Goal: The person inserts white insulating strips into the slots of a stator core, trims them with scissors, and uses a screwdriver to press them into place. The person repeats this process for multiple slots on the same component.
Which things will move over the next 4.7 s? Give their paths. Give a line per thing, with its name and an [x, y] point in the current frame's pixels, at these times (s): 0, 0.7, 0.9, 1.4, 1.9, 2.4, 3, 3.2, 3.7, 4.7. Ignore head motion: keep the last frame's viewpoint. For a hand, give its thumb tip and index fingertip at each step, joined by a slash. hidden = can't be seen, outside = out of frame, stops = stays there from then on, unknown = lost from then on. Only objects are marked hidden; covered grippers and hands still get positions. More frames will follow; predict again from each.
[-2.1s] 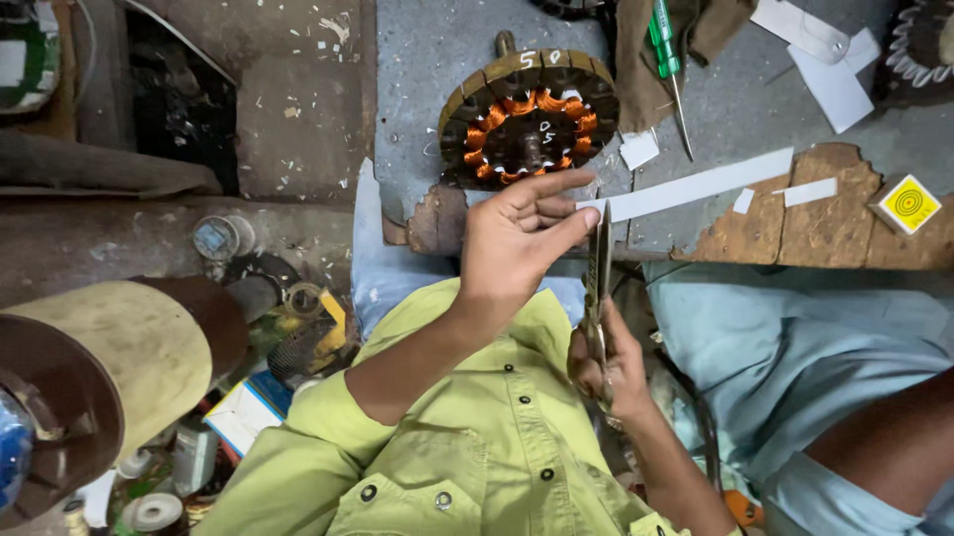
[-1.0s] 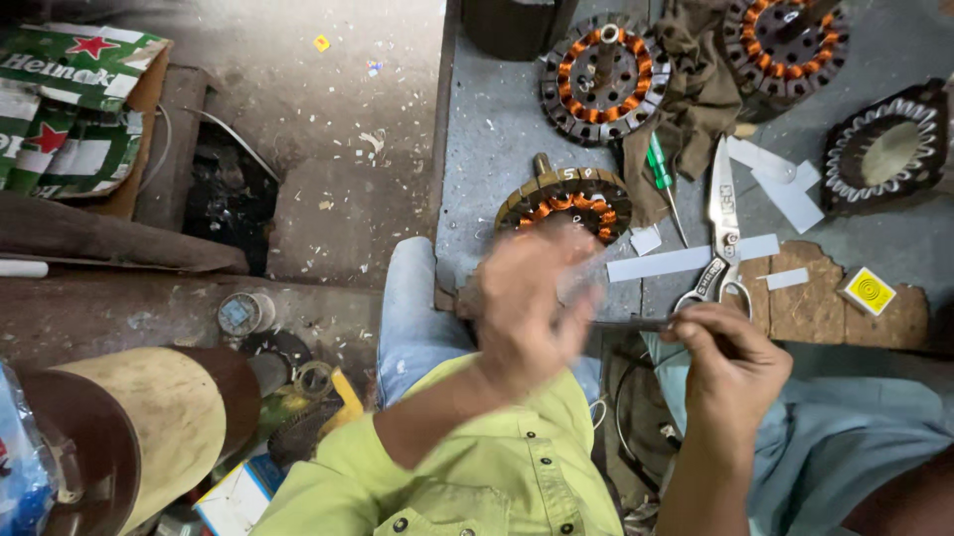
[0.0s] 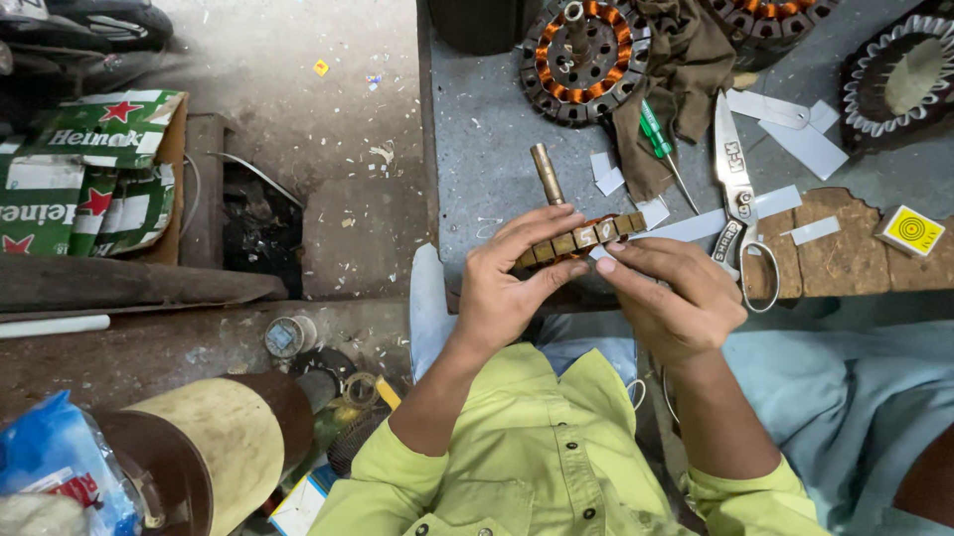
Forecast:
copper-wound stator core marked 05: [578, 241] [561, 254] [575, 253] [590, 248] [594, 258] [576, 238] [569, 219] [564, 212] [566, 214] [548, 203]
green-handled screwdriver: [665, 150] [665, 150] [665, 150] [665, 150] [665, 150] [665, 150] [665, 150] [665, 150] [674, 152] [716, 184]
small white insulating piece: [602, 255] [593, 268] [606, 265] [636, 285] hidden hidden hidden hidden hidden hidden
left hand: [579, 268]/[573, 219] [574, 278]/[567, 228] [585, 276]/[580, 227] [588, 272]/[586, 224] [581, 285]/[574, 227] [584, 268]/[565, 213] [577, 252]/[572, 201] [571, 244]/[566, 197] [573, 246]/[569, 185] [577, 239]/[574, 180]
right hand: [602, 265]/[603, 257] [605, 276]/[596, 270] [611, 266]/[606, 263] [630, 284]/[630, 275] [667, 261]/[671, 218] [621, 263]/[620, 242] [621, 233]/[618, 219] [612, 230]/[611, 221] [685, 178]/[695, 173] [662, 189]/[719, 173]

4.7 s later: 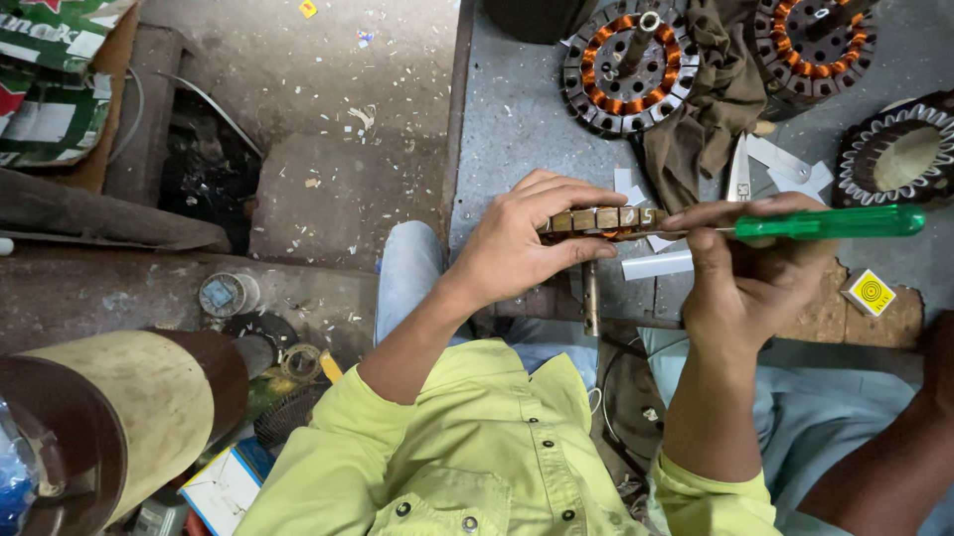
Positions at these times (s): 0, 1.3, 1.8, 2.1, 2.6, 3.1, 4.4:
copper-wound stator core marked 05: [599, 222] [597, 219] [595, 214] [567, 233] [577, 238] [596, 239] [604, 236]
green-handled screwdriver: [753, 228] [725, 257] [663, 295] [701, 196] [712, 200] stops
left hand: [607, 258]/[614, 199] [600, 238]/[607, 201] [596, 231]/[600, 194] [565, 246]/[570, 209] [570, 247]/[578, 212] [596, 256]/[601, 217] [601, 253]/[609, 211]
right hand: [700, 223]/[757, 217] [697, 232]/[744, 249] [653, 260]/[697, 278] [707, 236]/[731, 199] outside [662, 297]/[685, 290] [631, 263]/[625, 244]

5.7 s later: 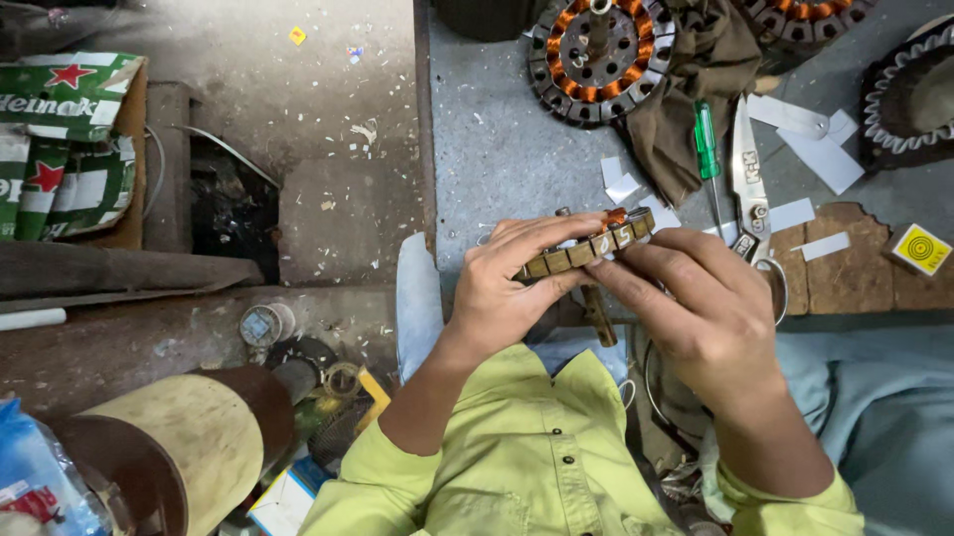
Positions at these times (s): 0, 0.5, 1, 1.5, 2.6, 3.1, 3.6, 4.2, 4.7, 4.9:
copper-wound stator core marked 05: [586, 247] [580, 251] [586, 282] [584, 284] [580, 234] [587, 247] [578, 241] [582, 231] [584, 238] [577, 215]
green-handled screwdriver: [710, 171] [710, 171] [710, 171] [710, 171] [849, 151] [753, 236] [698, 234] [806, 251] [714, 291] [667, 308]
small white insulating piece: [605, 256] [597, 263] [603, 291] [602, 295] hidden hidden hidden hidden hidden hidden
left hand: [585, 274]/[590, 220] [590, 284]/[584, 218] [603, 335]/[568, 257] [600, 337]/[569, 267] [583, 264]/[578, 207] [600, 278]/[594, 221] [596, 266]/[591, 213] [590, 252]/[584, 208] [590, 257]/[587, 215] [582, 231]/[573, 192]
right hand: [629, 290]/[599, 253] [595, 260]/[645, 213] [604, 292]/[626, 268] [602, 296]/[626, 274] [777, 191]/[813, 172] [673, 240]/[732, 213] [638, 239]/[679, 224] [716, 235]/[770, 234] [657, 270]/[677, 268] [625, 264]/[635, 266]

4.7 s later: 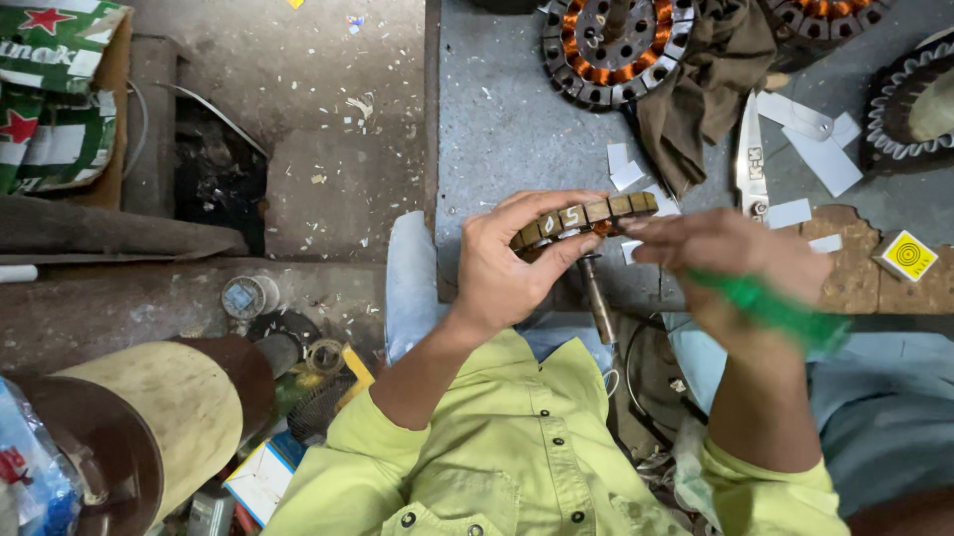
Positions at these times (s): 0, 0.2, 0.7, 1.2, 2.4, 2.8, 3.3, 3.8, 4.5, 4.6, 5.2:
copper-wound stator core marked 05: [584, 220] [578, 197] [555, 175] [566, 174] [566, 174] [566, 174] [566, 174] [563, 163] [601, 255] stops
large metal scissors: [754, 201] [754, 201] [754, 201] [774, 228] [634, 339] [712, 304] [769, 199] stops
green-handled screwdriver: [708, 278] [661, 293] [722, 124] stops
long white insulating strip: [784, 214] [784, 214] [784, 214] [765, 248] [731, 245] [717, 221] stops
small white insulating piece: hidden hidden hidden hidden hidden [623, 267] [646, 299] [704, 260] [620, 281] stops
left hand: [589, 239]/[590, 197] [582, 213]/[576, 174] [535, 141]/[500, 94] [611, 320]/[639, 264] [632, 270]/[628, 231] [621, 274]/[625, 252] [635, 304]/[640, 274] [548, 87]/[542, 81] [589, 277]/[594, 233] [588, 281]/[595, 235] [599, 290]/[606, 235]
right hand: [654, 256]/[675, 254] [624, 248]/[634, 250] [709, 165]/[754, 123] [739, 296]/[772, 234] [604, 409]/[625, 336] [666, 369]/[698, 305] [667, 318]/[674, 276] [709, 271]/[725, 244] [623, 296]/[627, 289] [628, 295]/[633, 292] [650, 280]/[649, 274]

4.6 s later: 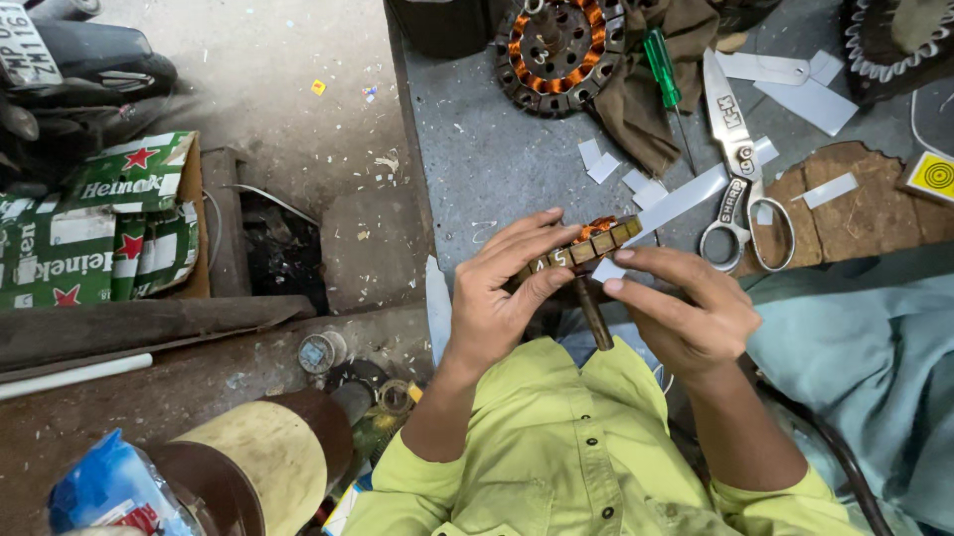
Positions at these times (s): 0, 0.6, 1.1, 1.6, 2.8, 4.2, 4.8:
copper-wound stator core marked 05: [581, 249] [582, 252] [583, 255] [584, 257] [584, 250] [593, 282] [591, 278]
left hand: [570, 275]/[568, 232] [578, 281]/[575, 229] [583, 272]/[584, 235] [585, 273]/[581, 234] [577, 272]/[579, 225] [614, 333]/[562, 252] [602, 303]/[550, 237]
right hand: [618, 280]/[614, 277] [635, 262]/[626, 256] [616, 275]/[604, 264] [618, 283]/[597, 266] [610, 281]/[591, 253] [616, 287]/[627, 260] [613, 286]/[619, 239]

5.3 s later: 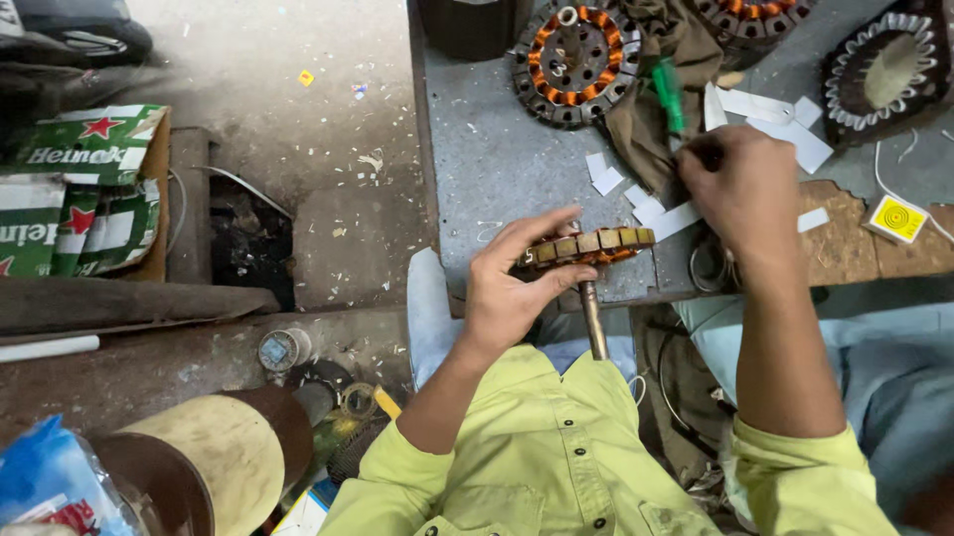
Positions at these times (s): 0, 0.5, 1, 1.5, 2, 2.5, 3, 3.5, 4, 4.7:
copper-wound stator core marked 05: [584, 246] [591, 247] [580, 244] [585, 232] [586, 236] [542, 200] [551, 199] stops
large metal scissors: [715, 127] [715, 127] [715, 127] [715, 127] [715, 127] [715, 127] [772, 188] [879, 280] [676, 365] [656, 332]
green-handled screwdriver: [675, 128] [784, 241] [683, 234] [760, 245] [700, 262] [694, 103] stops
long white insulating strip: [678, 219] [678, 219] [678, 219] [678, 219] [678, 219] [678, 219] [712, 214] [708, 231] [737, 217] [708, 213]
left hand: [587, 277]/[568, 214] [598, 279]/[600, 222] [598, 268]/[597, 223] [589, 250]/[580, 211] [589, 256]/[585, 219] [530, 178]/[509, 150] [614, 328]/[625, 266] [610, 321]/[627, 297] [646, 260]/[645, 233] [639, 263]/[637, 240]
right hand: [686, 160]/[695, 145] [736, 232]/[785, 205] [642, 238]/[697, 220] [713, 240]/[770, 223] [651, 256]/[704, 251] [683, 120]/[719, 82] [711, 253]/[740, 206] [810, 321]/[872, 272] [648, 441]/[668, 363] [641, 408]/[648, 344]

